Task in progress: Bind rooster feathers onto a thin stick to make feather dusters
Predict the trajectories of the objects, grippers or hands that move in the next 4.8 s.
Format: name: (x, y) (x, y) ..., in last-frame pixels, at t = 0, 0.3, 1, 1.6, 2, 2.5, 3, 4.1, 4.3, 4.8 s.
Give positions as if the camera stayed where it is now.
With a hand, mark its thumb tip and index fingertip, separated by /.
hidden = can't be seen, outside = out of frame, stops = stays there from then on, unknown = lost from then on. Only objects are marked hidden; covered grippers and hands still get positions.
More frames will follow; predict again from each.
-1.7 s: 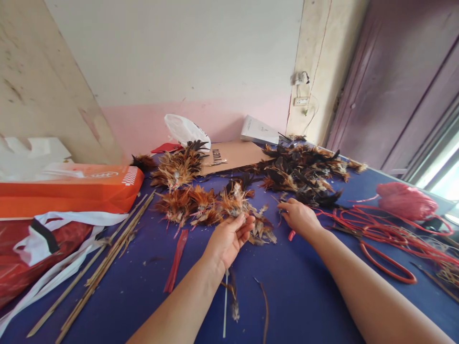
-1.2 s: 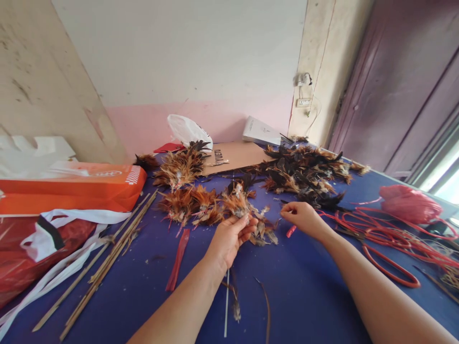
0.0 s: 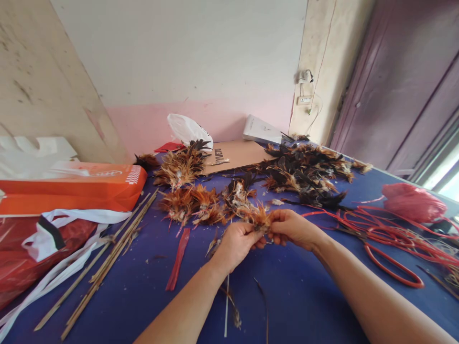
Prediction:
bunch of brown rooster feathers: (259, 220) (268, 226) (234, 204) (243, 208) (245, 210) (241, 205) (241, 207) (244, 212) (242, 210) (240, 208)
left hand: (267, 230)/(268, 240) (269, 237)/(272, 244) (242, 214)/(244, 214) (252, 219)/(255, 221) (254, 221)/(257, 220) (250, 216)/(251, 219) (246, 218)/(247, 218) (253, 221)/(253, 223) (252, 218)/(250, 222) (251, 218)/(250, 218)
right hand: (270, 230)/(266, 230) (269, 231)/(264, 231) (281, 237)/(281, 238) (266, 217)/(269, 223) (259, 222)/(257, 224) (265, 217)/(260, 218) (268, 231)/(270, 233) (258, 224)/(255, 225) (253, 230)/(252, 225) (252, 237)/(245, 237)

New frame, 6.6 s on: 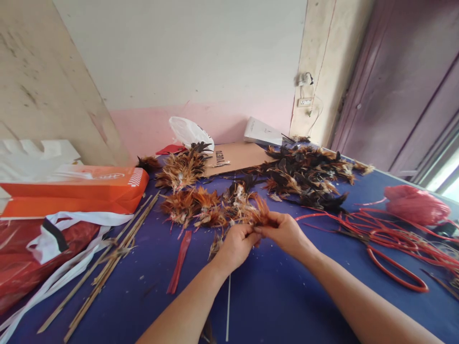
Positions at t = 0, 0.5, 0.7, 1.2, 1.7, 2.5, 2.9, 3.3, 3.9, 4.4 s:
bunch of brown rooster feathers: (258, 215) (261, 216) (261, 216) (218, 201) (221, 203) (240, 210) (241, 212) (239, 214) (243, 214) (250, 214)
left hand: (259, 233)/(262, 243) (261, 233)/(264, 241) (259, 231)/(260, 239) (231, 207)/(230, 207) (237, 211)/(238, 211) (252, 221)/(253, 221) (255, 223)/(254, 224) (247, 220)/(251, 222) (253, 223)/(255, 225) (261, 227)/(262, 229)
right hand: (256, 229)/(254, 225) (257, 228)/(256, 225) (256, 226)/(255, 224) (257, 231)/(260, 235) (266, 233)/(264, 238) (257, 220)/(258, 227) (258, 226)/(253, 228) (256, 231)/(256, 221) (256, 230)/(258, 225) (259, 222)/(262, 225)

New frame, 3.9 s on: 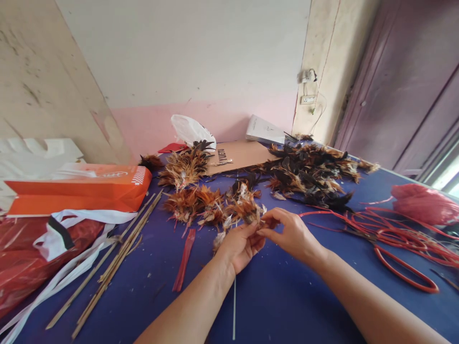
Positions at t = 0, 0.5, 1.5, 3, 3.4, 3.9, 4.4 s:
bunch of brown rooster feathers: (248, 212) (255, 212) (268, 217) (249, 212) (205, 189) (180, 180) (178, 181)
left hand: (258, 221)/(260, 224) (267, 226)/(268, 228) (272, 233)/(274, 247) (256, 232)/(258, 238) (220, 203)/(221, 203) (197, 196)/(192, 193) (195, 194)/(191, 192)
right hand: (262, 229)/(263, 223) (265, 221)/(268, 224) (266, 223)/(267, 228) (259, 210)/(255, 220) (274, 203)/(275, 208) (255, 222)/(254, 225) (216, 317)/(218, 314)

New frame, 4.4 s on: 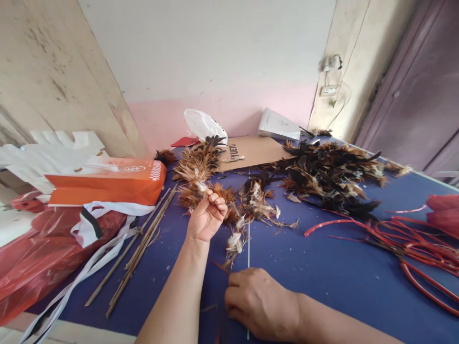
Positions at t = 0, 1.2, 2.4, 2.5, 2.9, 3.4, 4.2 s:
bunch of brown rooster feathers: (196, 182) (204, 181) (239, 205) (242, 206) (247, 208) (243, 204) (241, 206)
small tan feather: hidden hidden (279, 209) (272, 212) (262, 225) hidden hidden
left hand: (212, 195)/(208, 193) (222, 192)/(222, 190) (253, 220)/(254, 218) (255, 221)/(256, 219) stops
right hand: (233, 316)/(233, 313) (278, 226)/(275, 227) (281, 214)/(282, 220) (277, 218)/(278, 225) (269, 229)/(270, 235) (277, 225)/(275, 230) (275, 218)/(276, 226)

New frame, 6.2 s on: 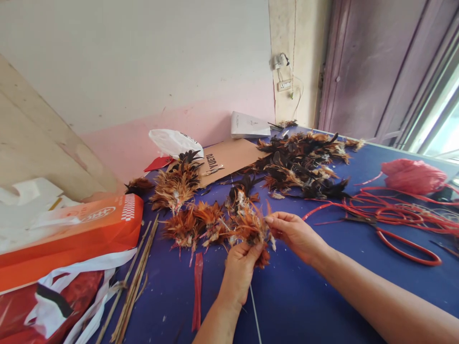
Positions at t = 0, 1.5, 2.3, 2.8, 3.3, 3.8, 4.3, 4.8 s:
bunch of brown rooster feathers: (250, 226) (259, 230) (266, 235) (213, 223) (212, 224) (219, 224) (227, 224) (242, 230)
left hand: (264, 242)/(267, 249) (264, 246)/(270, 262) (269, 255)/(271, 267) (229, 229)/(230, 228) (232, 231)/(232, 230) (237, 233)/(238, 231) (242, 235)/(243, 233) (255, 241)/(259, 240)
right hand: (269, 217)/(272, 226) (257, 247)/(261, 247) (262, 253)/(257, 252) (266, 218)/(265, 221) (263, 214)/(264, 218) (264, 222)/(267, 223) (262, 219)/(261, 225) (257, 220)/(261, 235)

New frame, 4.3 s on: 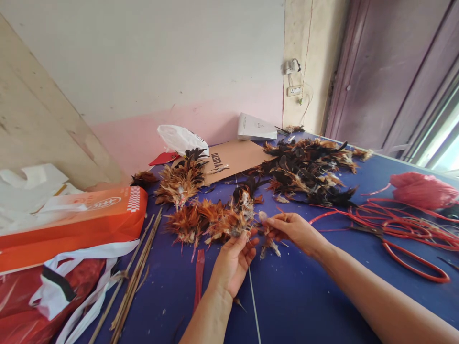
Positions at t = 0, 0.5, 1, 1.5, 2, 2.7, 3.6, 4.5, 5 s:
bunch of brown rooster feathers: (233, 223) (247, 230) (231, 220) (245, 229) (243, 226) (246, 226) (241, 227) (232, 223) (236, 225)
small grey-brown feather: (263, 219) (261, 227) (272, 228) hidden hidden hidden hidden hidden hidden
left hand: (247, 235)/(248, 233) (261, 242)/(264, 242) (246, 234)/(247, 230) (259, 241)/(262, 245) (258, 239)/(260, 245) (258, 241)/(260, 245) (257, 238)/(260, 237) (248, 235)/(251, 234) (252, 238)/(258, 237)
right hand: (268, 220)/(266, 227) (264, 221)/(266, 236) (273, 213)/(269, 225) (260, 228)/(264, 241) (263, 234)/(263, 236) (270, 220)/(271, 223) (262, 233)/(264, 237) (267, 231)/(265, 233) (257, 240)/(259, 249)

